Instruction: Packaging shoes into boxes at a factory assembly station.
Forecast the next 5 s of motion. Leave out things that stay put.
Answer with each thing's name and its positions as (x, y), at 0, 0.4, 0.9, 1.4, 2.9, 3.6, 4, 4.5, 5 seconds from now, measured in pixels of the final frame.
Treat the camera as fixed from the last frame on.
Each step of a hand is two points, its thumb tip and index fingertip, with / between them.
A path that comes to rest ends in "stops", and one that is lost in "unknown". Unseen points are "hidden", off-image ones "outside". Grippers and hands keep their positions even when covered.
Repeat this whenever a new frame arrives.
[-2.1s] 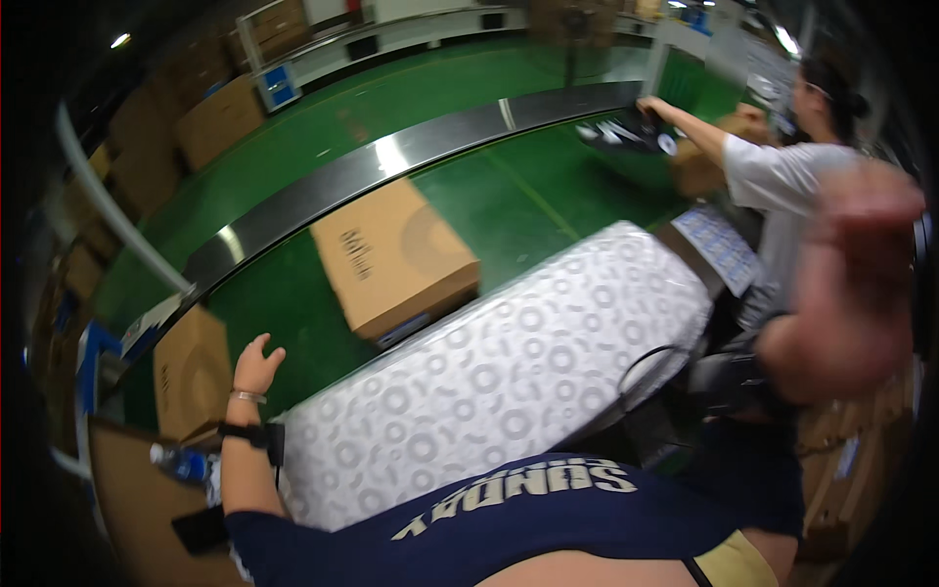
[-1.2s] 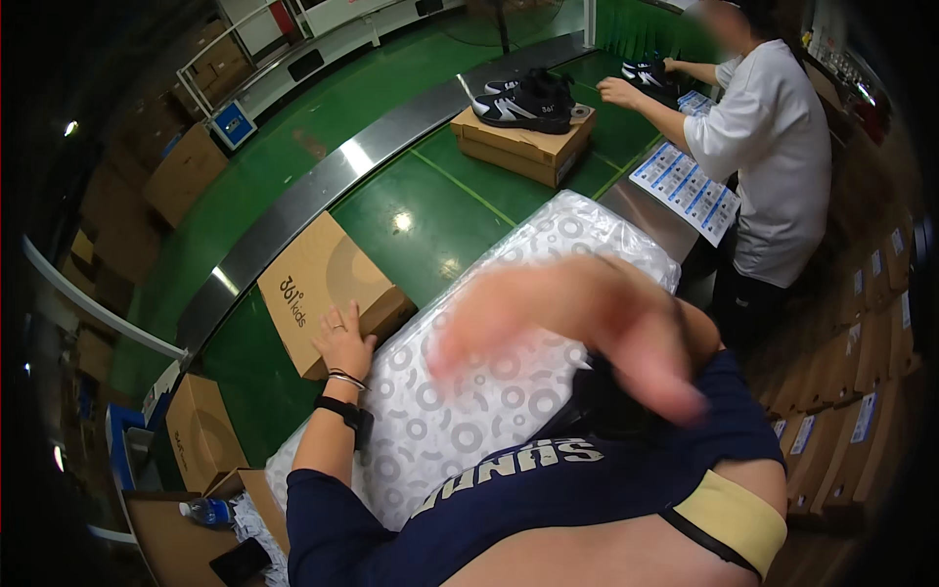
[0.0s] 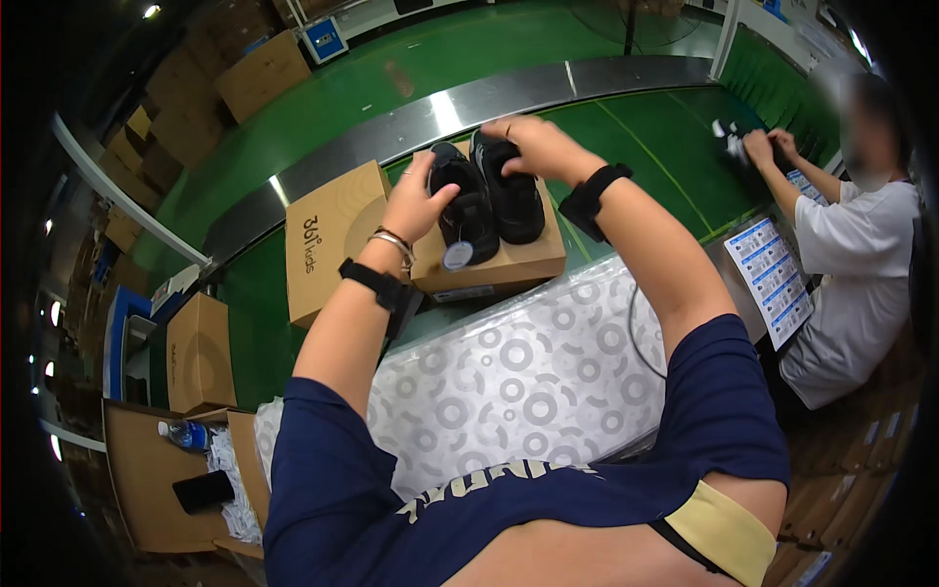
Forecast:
black and white sneaker: (462, 205) (454, 208) (327, 323) (437, 420) (423, 484) hidden hidden hidden hidden
black and white sneaker: (511, 188) (503, 187) (488, 201) (468, 219) stops
patterned tissue paper sheet: (506, 374) (506, 374) (506, 374) (390, 426) (373, 416) (494, 403) (503, 408) (480, 402) (493, 404)
left hand: (443, 179)/(427, 151) (440, 154)/(433, 162) (417, 378)/(335, 328) (320, 479)/(287, 479) (335, 442)/(354, 430) (459, 447)/(451, 403) (494, 393)/(492, 351) (345, 447)/(317, 408) (441, 422)/(466, 368)
right hand: (502, 156)/(489, 134) (488, 141)/(488, 141) (345, 257)/(331, 168) (426, 348)/(420, 333) (331, 414)/(339, 374) (579, 366)/(575, 353) (557, 378)/(561, 340) (537, 311)/(546, 304) (545, 319)/(552, 305)

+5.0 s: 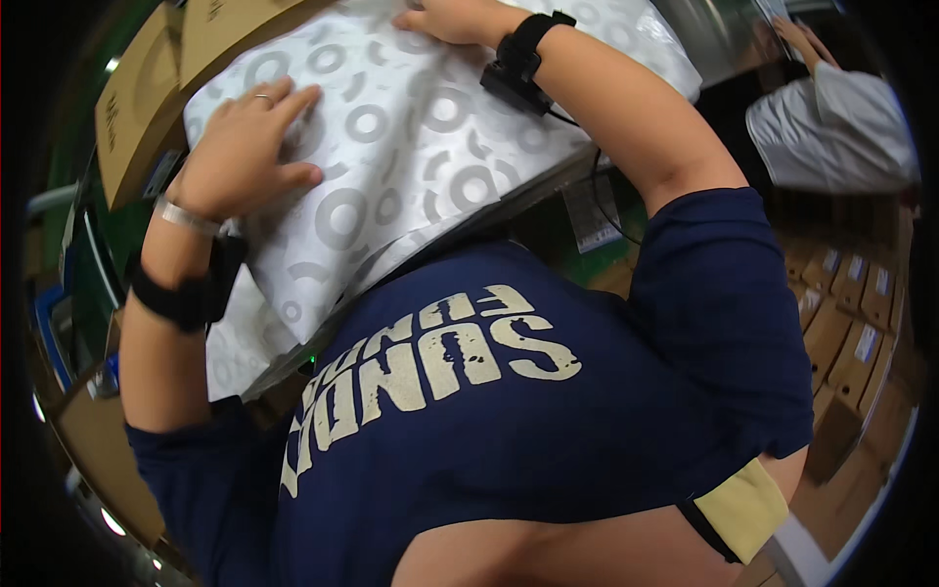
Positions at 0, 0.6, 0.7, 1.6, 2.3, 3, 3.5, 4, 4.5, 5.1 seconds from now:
brown cardboard shoe box: (242, 32) (242, 32) (242, 32) (242, 32) (242, 32) (242, 32) (242, 32) outside outside outside
black and white sneaker: outside outside outside outside (453, 55) (423, 141) hidden hidden hidden hidden
patterned tissue paper sheet: (381, 161) (355, 186) (360, 174) (358, 142) (398, 156) (463, 76) (296, 158) (283, 148) (283, 148) (232, 125)
left hand: (286, 174)/(303, 90) (353, 141)/(365, 59) (352, 145)/(361, 62) (417, 136)/(442, 48) (390, 88)/(407, 72) (312, 82)/(311, 53) (202, 121)/(179, 87) (161, 112)/(188, 99) (214, 86)/(230, 78) (255, 185)/(198, 133)
right hand: (413, 22)/(425, 12) (437, 231)/(428, 158) (423, 239)/(412, 168) outside (487, 170)/(479, 142) (634, 64)/(635, 60) (335, 413)/(297, 409) (313, 9)/outside outside (427, 117)/(408, 51)

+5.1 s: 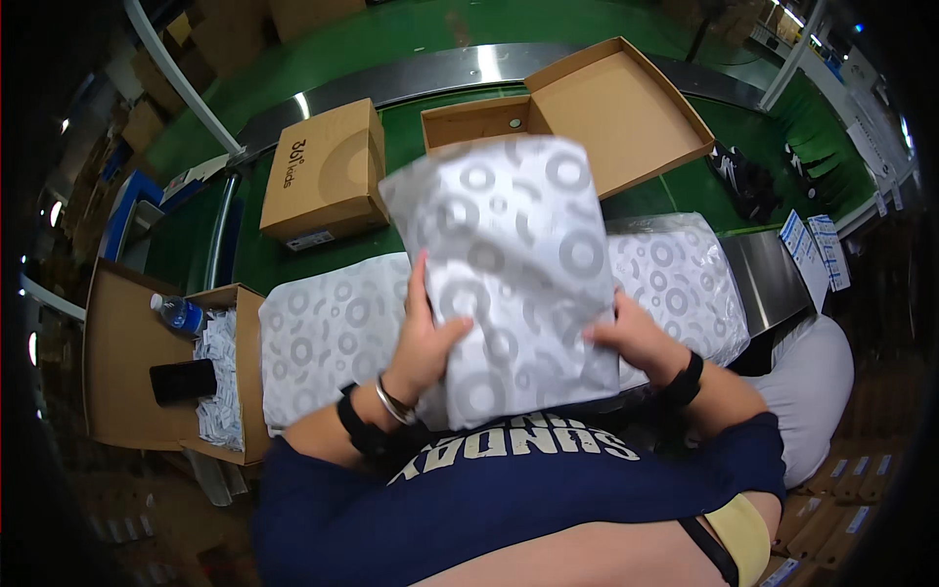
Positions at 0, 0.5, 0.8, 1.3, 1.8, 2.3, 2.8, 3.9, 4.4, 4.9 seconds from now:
brown cardboard shoe box: (536, 129) (536, 129) (532, 129) (560, 149) (527, 144) (495, 157) (490, 161) (464, 158) stops
patterned tissue paper sheet: (506, 279) (485, 149) (493, 141) (493, 141) (493, 141) hidden hidden hidden hidden hidden
left hand: (465, 312)/(429, 245) (445, 162)/(448, 156) (234, 255)/(231, 258) (291, 223)/(291, 220) (187, 214)/(192, 203) (415, 150)/(426, 153) (395, 185)/(392, 163) (514, 279)/(519, 233) (506, 256)/(480, 235) (521, 253)/(485, 240)
right hand: (582, 326)/(575, 276) (510, 200)/(517, 173) (519, 186)/(513, 178) (505, 246)/(507, 225) (588, 267)/(588, 246) (542, 223)/(540, 168) (560, 269)/(555, 226) (657, 350)/(672, 327) (708, 307)/(729, 292) (733, 294)/(746, 299)

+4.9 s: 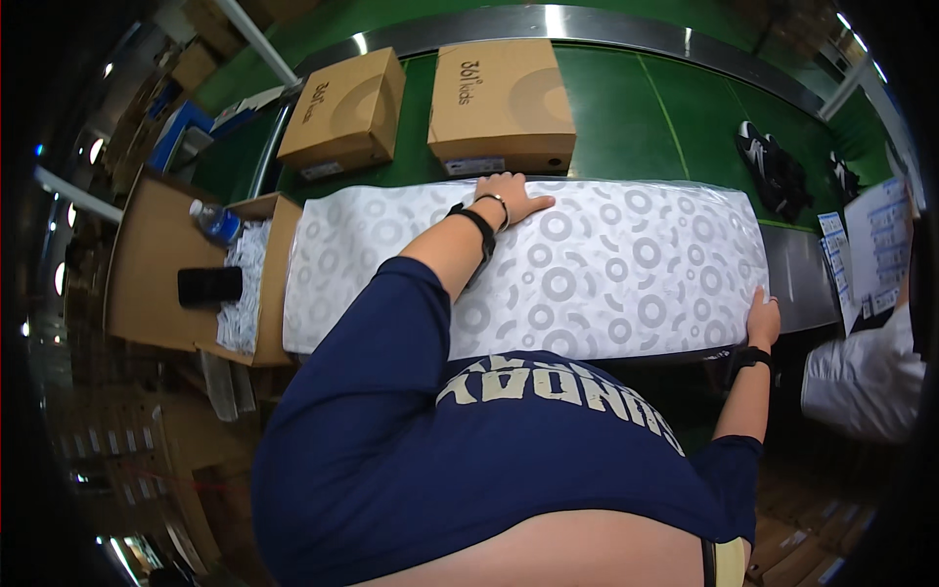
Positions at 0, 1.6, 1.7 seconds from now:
left hand: (552, 202)/(519, 186) (477, 193)/(457, 184) (485, 190)/(471, 177)

